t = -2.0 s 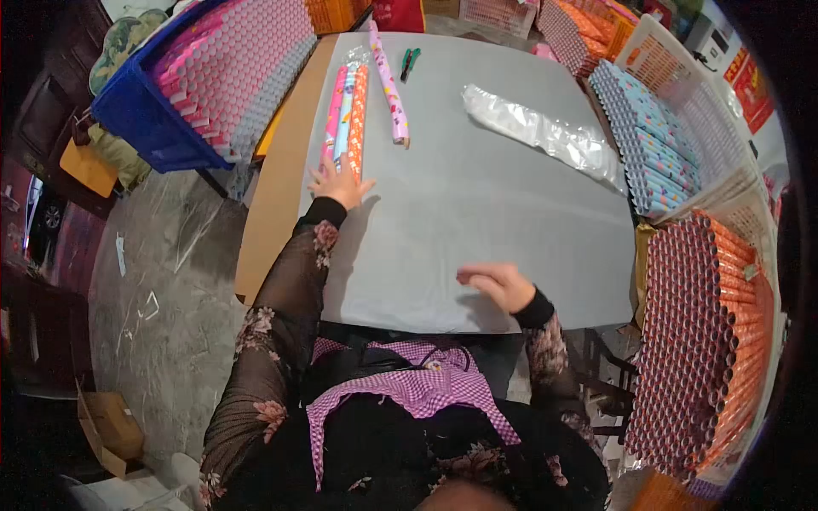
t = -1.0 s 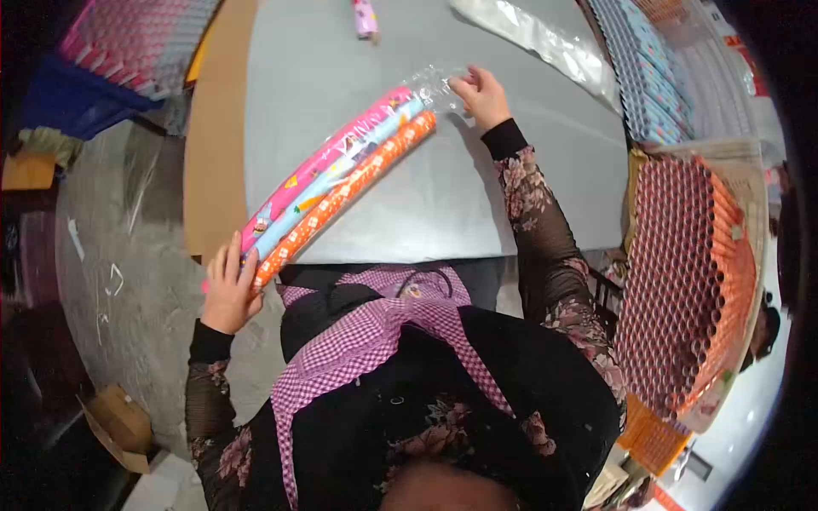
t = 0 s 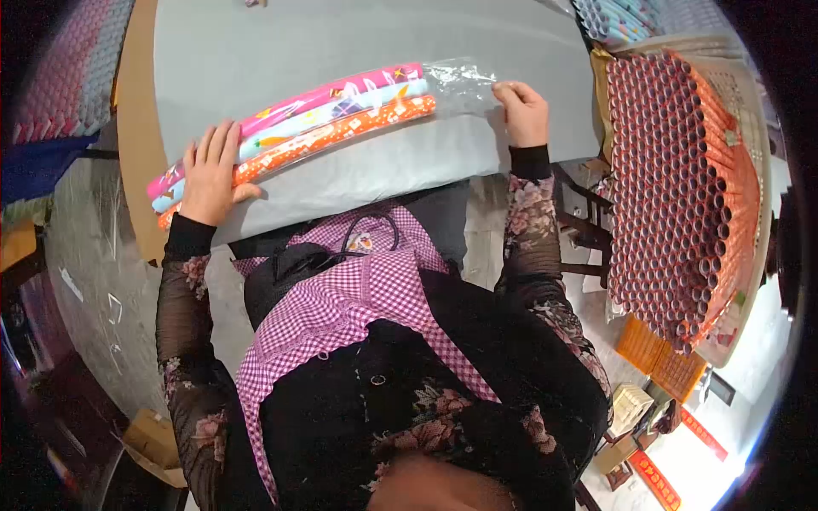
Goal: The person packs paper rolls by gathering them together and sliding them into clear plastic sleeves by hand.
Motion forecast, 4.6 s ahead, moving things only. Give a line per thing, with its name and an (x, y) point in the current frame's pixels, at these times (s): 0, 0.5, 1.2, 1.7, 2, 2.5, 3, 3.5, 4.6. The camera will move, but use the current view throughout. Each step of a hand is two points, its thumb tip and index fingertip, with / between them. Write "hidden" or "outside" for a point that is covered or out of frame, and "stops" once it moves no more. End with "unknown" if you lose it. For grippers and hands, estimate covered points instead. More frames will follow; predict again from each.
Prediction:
three paper rolls in a clear sleeve: (294, 130) (287, 131) (288, 128) (277, 138) (280, 137) (284, 132) (277, 135) (275, 127) (270, 132)
right hand: (496, 85)/(493, 87) (448, 117)/(441, 106) (449, 86)/(444, 85) (432, 104)/(440, 112) (433, 107)/(436, 111) (430, 90)/(434, 98) (433, 85)/(447, 91) (440, 91)/(445, 95) (429, 90)/(437, 95)

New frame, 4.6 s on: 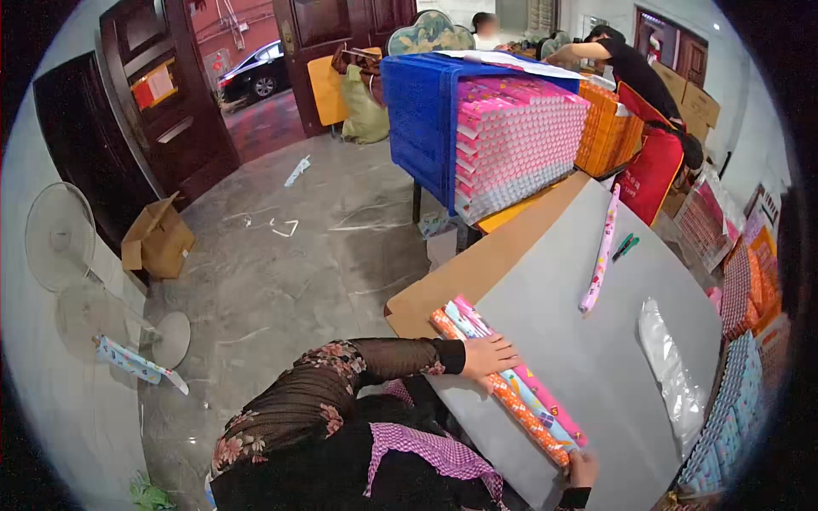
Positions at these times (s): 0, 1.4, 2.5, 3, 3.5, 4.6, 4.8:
three paper rolls in a clear sleeve: (509, 381) (495, 365) (512, 382) (511, 380) (491, 368) (557, 241) (571, 256)
left hand: (487, 395)/(519, 359) (494, 396)/(525, 362) (494, 386)/(523, 358) (492, 392)/(522, 359) (455, 375)/(484, 347) (553, 255)/(537, 230) (589, 264)/(597, 241)
right hand: (575, 450)/(574, 455) (568, 429)/(562, 436) (575, 459)/(569, 463) (528, 442)/(562, 413) (530, 423)/(556, 388) (545, 454)/(571, 433) (581, 449)/(606, 422)

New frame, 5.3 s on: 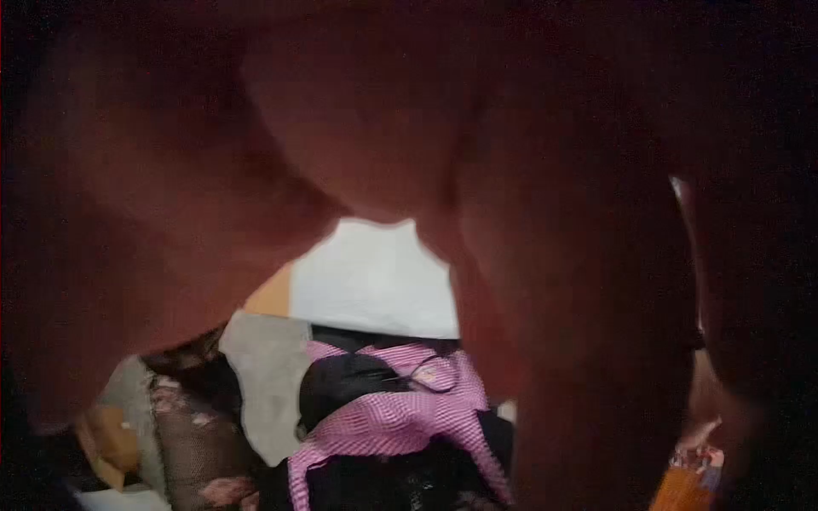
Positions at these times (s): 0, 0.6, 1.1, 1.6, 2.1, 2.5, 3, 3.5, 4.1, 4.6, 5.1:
orange patterned paper roll: hidden hidden hidden hidden hidden hidden hidden (735, 241) (723, 220) (672, 233) (640, 261)
left hand: (316, 48)/(521, 22) (288, 48)/(414, 0) (266, 89)/(333, 52) (546, 269)/(561, 251) (568, 333)/(578, 312) (565, 330)/(580, 319) (367, 197)/(374, 190) (359, 203)/(369, 192) (428, 183)/(438, 186) (615, 229)/(618, 261) (550, 278)/(548, 276)

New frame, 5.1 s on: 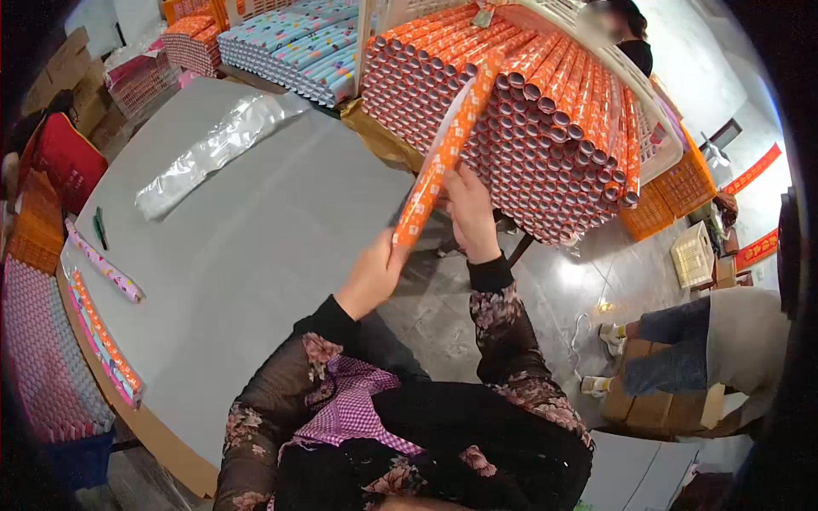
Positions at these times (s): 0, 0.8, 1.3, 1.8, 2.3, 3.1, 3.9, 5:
orange patterned paper roll: (447, 151) (240, 258) (216, 288) (217, 310) (187, 290) (198, 291) (229, 317) (214, 323)
left hand: (405, 245)/(400, 241) (209, 205)/(231, 207) (167, 237)/(185, 230) (143, 267)/(178, 261) (117, 273)/(148, 266) (192, 284)/(205, 276) (223, 338)/(216, 335) (186, 384)/(175, 372)
right hand: (442, 176)/(444, 162) (257, 286)/(243, 279) (240, 323)/(244, 327) (236, 320)/(240, 339) (253, 313)/(234, 278) (229, 335)/(229, 334) (262, 297)/(246, 288) (240, 306)/(223, 295)

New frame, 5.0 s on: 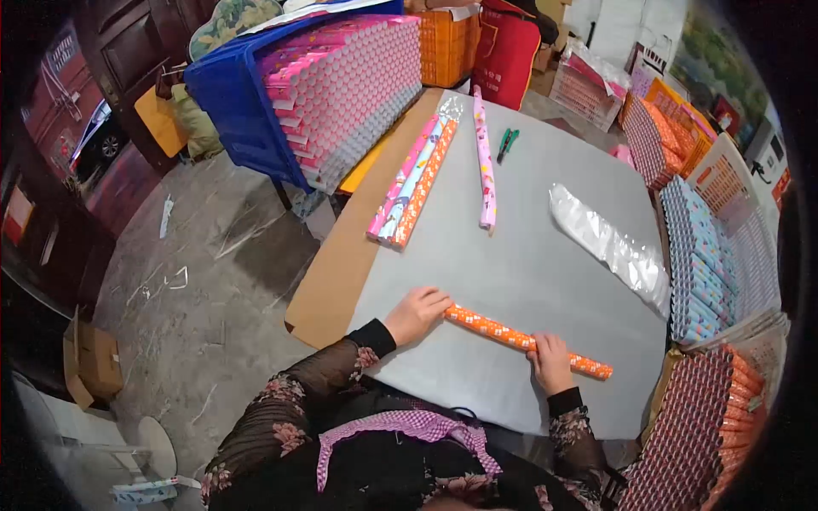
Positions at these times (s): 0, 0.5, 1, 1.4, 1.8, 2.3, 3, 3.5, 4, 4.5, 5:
orange patterned paper roll: (514, 339) (528, 342) (527, 348) (515, 356) (516, 358) (519, 357) (526, 351) (533, 347) (527, 342) stops
light blue patterned paper roll: hidden hidden hidden hidden (710, 296) (707, 307) (708, 319) (702, 307) (621, 296) (532, 311) (528, 319)
right hand: (530, 354)/(536, 335) (558, 348)/(562, 335) (690, 331)/(694, 326) (699, 290)/(700, 280) (693, 290)/(695, 282) (686, 308)/(691, 285) (690, 311)/(689, 306) (664, 287)/(669, 277) (566, 274)/(566, 265) (459, 284)/(460, 274) (451, 290)/(455, 279)

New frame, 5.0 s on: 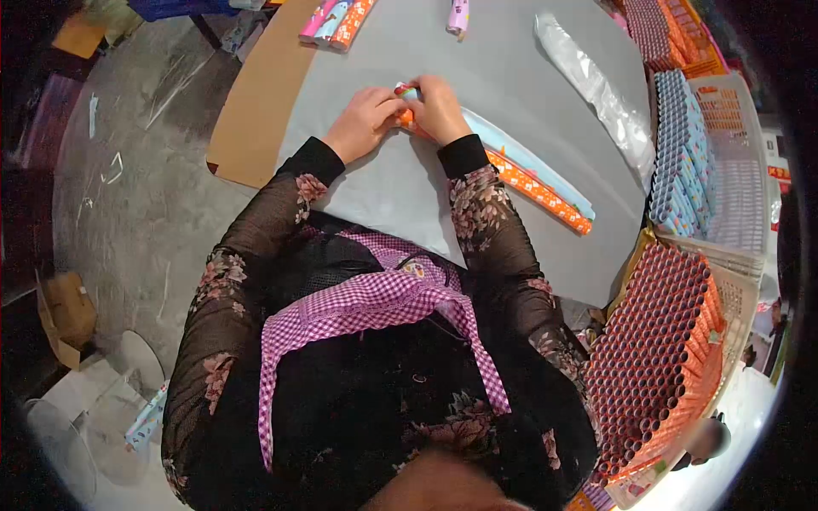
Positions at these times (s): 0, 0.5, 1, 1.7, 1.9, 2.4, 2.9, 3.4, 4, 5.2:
orange patterned paper roll: (498, 165) (500, 167) (498, 169) (502, 174) (511, 183) (502, 177) (494, 173) (441, 140) (466, 155) (491, 170)
light blue patterned paper roll: (504, 143) (505, 148) (505, 150) (508, 161) (516, 167) (510, 162) (501, 154) (444, 122) (474, 136) (500, 153)
left hand: (396, 121)/(406, 104) (398, 116)/(404, 102) (395, 116)/(403, 106) (412, 121)/(419, 89) (413, 135)/(427, 102) (416, 135)/(429, 106) (415, 136)/(430, 106) (413, 137)/(414, 115) (416, 135)/(425, 105) (414, 131)/(428, 109)
right hand: (404, 99)/(410, 87) (405, 100)/(409, 88) (465, 130)/(469, 120) (467, 162)/(480, 129) (467, 167)/(478, 132) (472, 156)/(479, 126) unknown

